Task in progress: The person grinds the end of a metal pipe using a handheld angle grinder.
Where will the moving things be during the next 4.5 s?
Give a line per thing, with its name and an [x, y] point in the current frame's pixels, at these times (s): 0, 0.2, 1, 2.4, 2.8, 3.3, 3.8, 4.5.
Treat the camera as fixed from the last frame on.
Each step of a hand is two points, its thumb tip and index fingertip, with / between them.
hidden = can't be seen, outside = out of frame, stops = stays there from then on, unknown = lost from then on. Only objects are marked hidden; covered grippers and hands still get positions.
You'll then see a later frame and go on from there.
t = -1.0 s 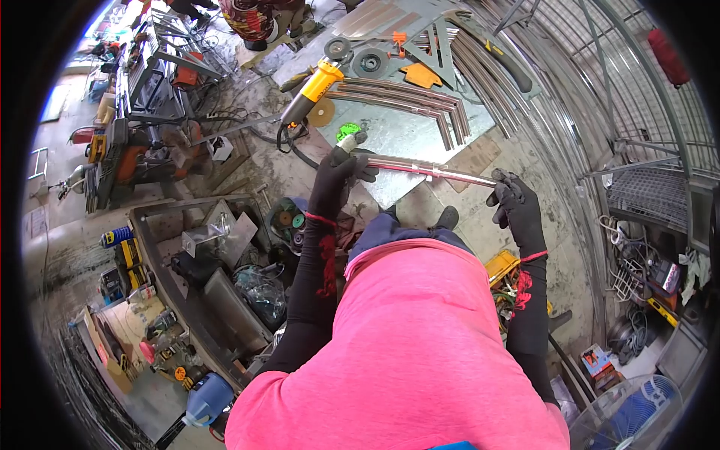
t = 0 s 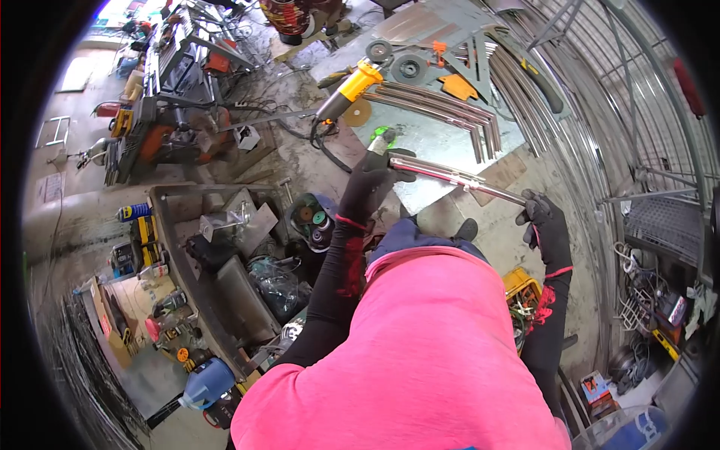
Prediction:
left hand: [387, 172]/[394, 136] [392, 170]/[400, 133] [442, 170]/[451, 160] [407, 158]/[410, 137] [395, 144]/[402, 134] [393, 144]/[403, 137] [423, 153]/[433, 148] [392, 145]/[410, 141]
right hand: [530, 200]/[523, 193] [531, 202]/[524, 195] [505, 201]/[490, 200] [526, 208]/[513, 207] [528, 209]/[526, 193] [521, 218]/[525, 199] [517, 210]/[502, 208] [512, 217]/[518, 191]

